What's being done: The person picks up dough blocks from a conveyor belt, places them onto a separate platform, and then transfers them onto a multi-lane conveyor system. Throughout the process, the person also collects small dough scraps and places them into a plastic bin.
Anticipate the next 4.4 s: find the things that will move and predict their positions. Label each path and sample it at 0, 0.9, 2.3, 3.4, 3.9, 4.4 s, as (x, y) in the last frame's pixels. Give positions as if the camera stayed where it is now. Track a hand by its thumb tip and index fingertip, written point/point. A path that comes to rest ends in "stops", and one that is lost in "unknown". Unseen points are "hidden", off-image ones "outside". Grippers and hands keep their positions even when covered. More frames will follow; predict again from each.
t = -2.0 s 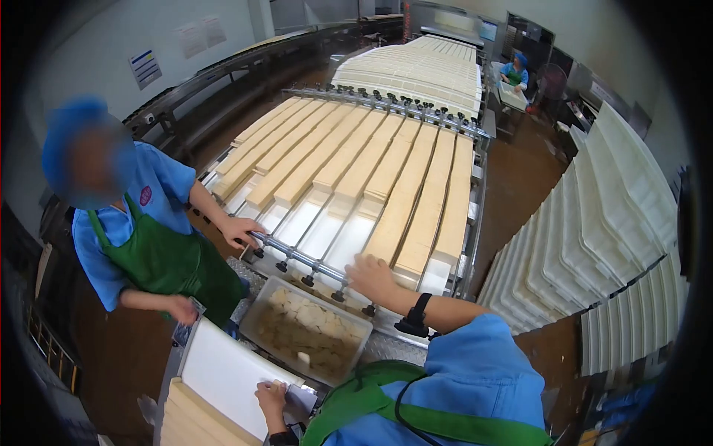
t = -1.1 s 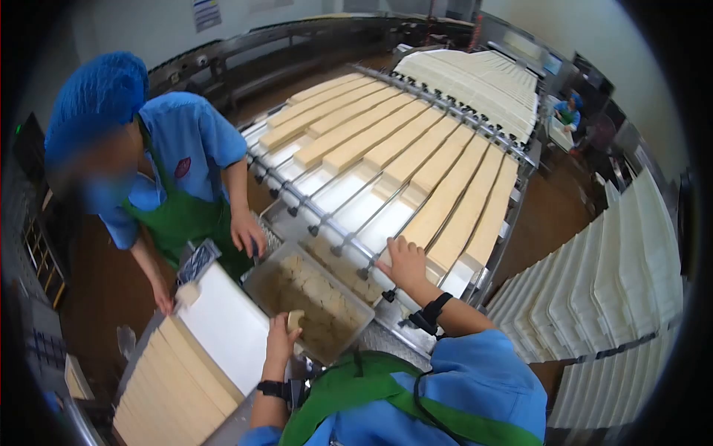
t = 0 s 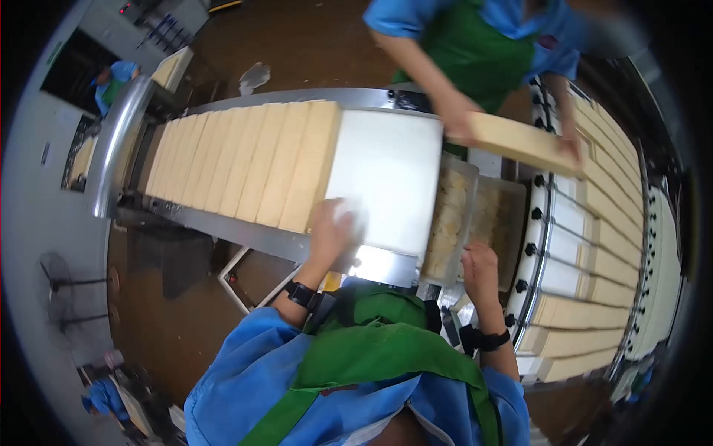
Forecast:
long pale dough block: (315, 167) (311, 168) (570, 283) (585, 287) stops
left hand: (349, 216)/(341, 201) (323, 227)/(296, 206) (539, 288)/(559, 263) (452, 250)/(461, 232) (304, 223)/(278, 213) (317, 218)/(287, 207)
right hand: (462, 260)/(466, 255) (327, 126)/(345, 109) (588, 281)/(586, 285) (546, 260)/(558, 253) (554, 262)/(573, 264) (403, 174)/(416, 152)

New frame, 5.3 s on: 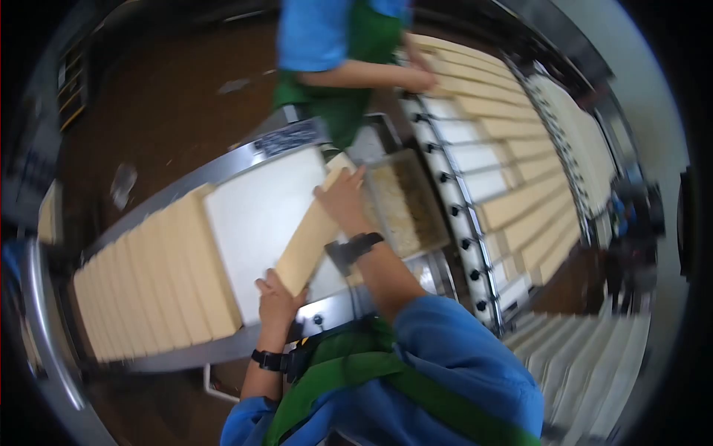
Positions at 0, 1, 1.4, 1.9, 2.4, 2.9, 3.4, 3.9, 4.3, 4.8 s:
long pale dough block: (312, 234) (462, 156) (475, 156) (492, 154) stops
long pale dough block: hidden hidden hidden (274, 244) (240, 259) (224, 268) (281, 236) (472, 206) (503, 186) (510, 181)
small dough scrap: hidden (444, 150) (457, 156) (418, 173) hidden hidden hidden hidden hidden hidden
left hand: (304, 293)/(270, 269) (445, 165)/(446, 141) (458, 164)/(458, 146) (418, 184)/(414, 162) (272, 306)/(244, 312) (275, 310)/(240, 309) (297, 298)/(261, 282) (404, 248)/(392, 214) (464, 202)/(466, 174) (472, 199)/(471, 175)
right hand: (319, 189)/(349, 169) (494, 147)/(494, 151) (495, 146)/(502, 144) (454, 167)/(450, 148) (356, 206)/(348, 181) (211, 215)/(214, 186) (280, 181)/(309, 152) (476, 174)/(495, 177) (509, 170)/(508, 175) (514, 169)/(515, 171)

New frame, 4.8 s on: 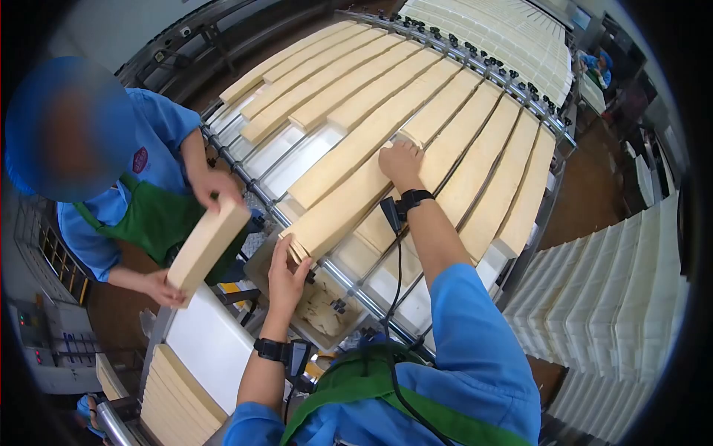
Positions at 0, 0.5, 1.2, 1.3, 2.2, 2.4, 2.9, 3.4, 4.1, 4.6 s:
long pale dough block: hidden hidden (179, 390) (179, 390) (180, 391) (186, 381) (240, 344) (451, 337) (491, 294) (469, 293)
left hand: (307, 260)/(288, 236) (318, 245)/(306, 222) (233, 359)/(219, 354) (225, 381)/(211, 384) (228, 403)/(211, 409) (225, 402)/(206, 400) (250, 380)/(220, 362) (396, 410)/(414, 385) (371, 346)/(386, 318) (301, 339)/(289, 316)
right hand: (388, 149)/(399, 145) (387, 158)/(399, 144) (279, 260)/(276, 232) (257, 294)/(246, 270) (166, 358)/(160, 338) (177, 339)/(174, 313) (263, 291)/(290, 267) (481, 269)/(498, 257) (438, 360)/(433, 352) (487, 265)/(494, 259)

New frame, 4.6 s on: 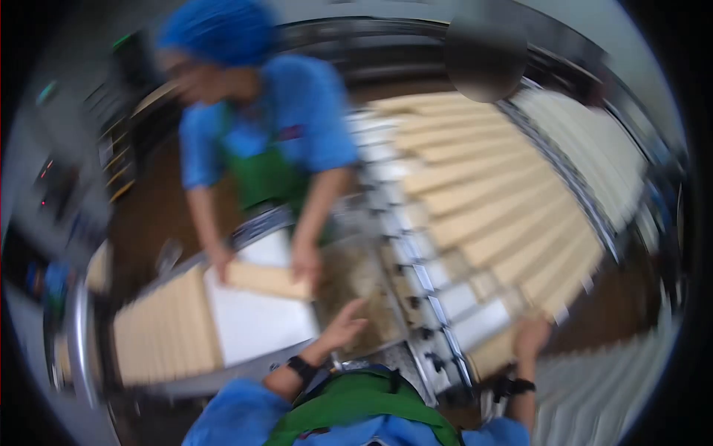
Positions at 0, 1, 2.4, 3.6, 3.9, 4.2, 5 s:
long pale dough block: (502, 345) hidden hidden (533, 326) stops
long pale dough block: hidden (207, 320) (205, 314) (303, 292) (428, 330) (472, 335) (502, 321)
small dough scrap: hidden hidden hidden hidden hidden (415, 371) (449, 348)
left hand: (362, 324)/(361, 301) (346, 327)/(349, 316) (237, 356)/(215, 355) (277, 333)/(260, 309) (372, 364)/(383, 328) (415, 385)/(436, 354) (444, 352)/(465, 330)
right hand: (528, 321)/(533, 319) (496, 251)/(502, 254) (255, 290)/(254, 272) (331, 261)/(359, 249) (488, 298)/(501, 305) (514, 296)/(517, 300) (480, 338)/(492, 322)

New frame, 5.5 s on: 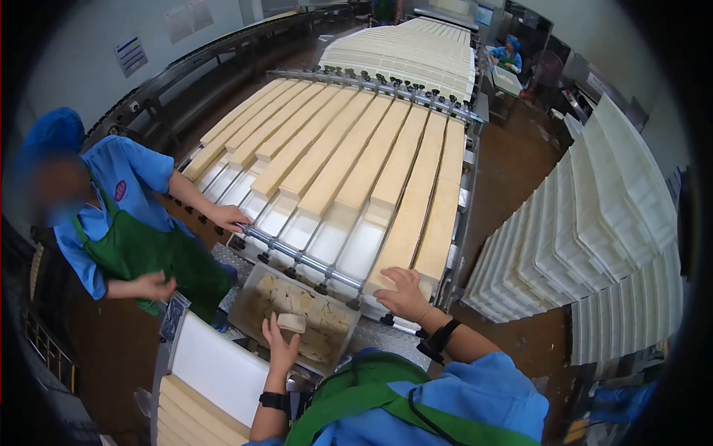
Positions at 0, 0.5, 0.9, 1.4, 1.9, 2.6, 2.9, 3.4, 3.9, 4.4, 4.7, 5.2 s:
long pale dough block: hidden hidden hidden hidden (203, 413) (203, 413) (203, 413) (199, 407) (209, 407) (209, 374) (231, 337) (341, 277)
left hand: (295, 337)/(276, 314) (303, 368)/(305, 362) (305, 368)/(305, 364) (306, 368)/(306, 363) (305, 368)/(306, 363) (305, 366)/(305, 361) (292, 369)/(296, 363) (246, 429)/(233, 439) (249, 424)/(229, 432) (248, 411)/(223, 414) (241, 384)/(212, 375) (326, 337)/(305, 308)
right hand: (381, 302)/(378, 295) (379, 302)/(377, 295) (378, 301)/(377, 293) (378, 300)/(378, 292) (379, 300)/(374, 292) (365, 292)/(370, 264) (373, 281)/(376, 253) (255, 337)/(242, 322) (176, 391)/(166, 375) (189, 351)/(190, 320) (230, 300)/(248, 277) (365, 215)/(377, 214)

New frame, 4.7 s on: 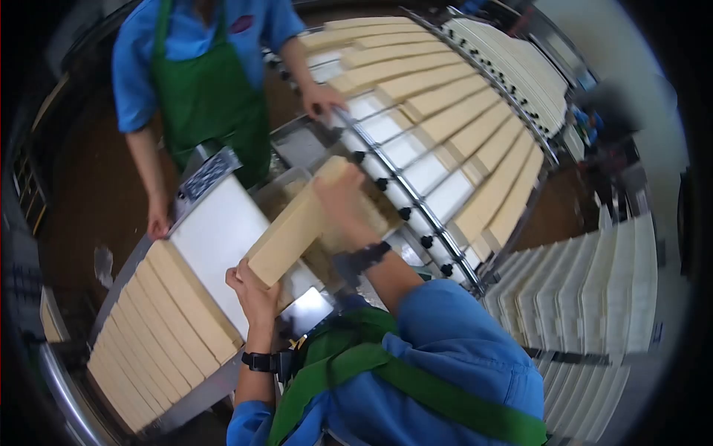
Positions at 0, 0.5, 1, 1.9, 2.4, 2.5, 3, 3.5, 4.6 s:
long pale dough block: (299, 221) (444, 211) (458, 197) (481, 187) (473, 194) stops
small dough scrap: hidden (413, 246) (427, 228) (362, 223) hidden hidden hidden hidden hidden
flat square dough scrap: hidden (302, 298) (302, 298) (302, 298) (301, 288) (301, 286) (317, 267) hidden hidden
left hand: (277, 281)/(245, 258) (423, 259)/(419, 222) (433, 237)/(432, 206) (356, 249)/(352, 227) (294, 284)/(268, 287) (294, 282)/(270, 286) (311, 267)/(303, 266) (256, 303)/(243, 299) (321, 280)/(319, 279)
right hand: (318, 179)/(348, 166) (463, 173)/(466, 179) (471, 170)/(474, 172) (437, 230)/(434, 221) (434, 230)/(431, 219) (433, 229)/(430, 219) (433, 228)/(430, 218) (433, 225)/(431, 215) (435, 223)/(434, 213)

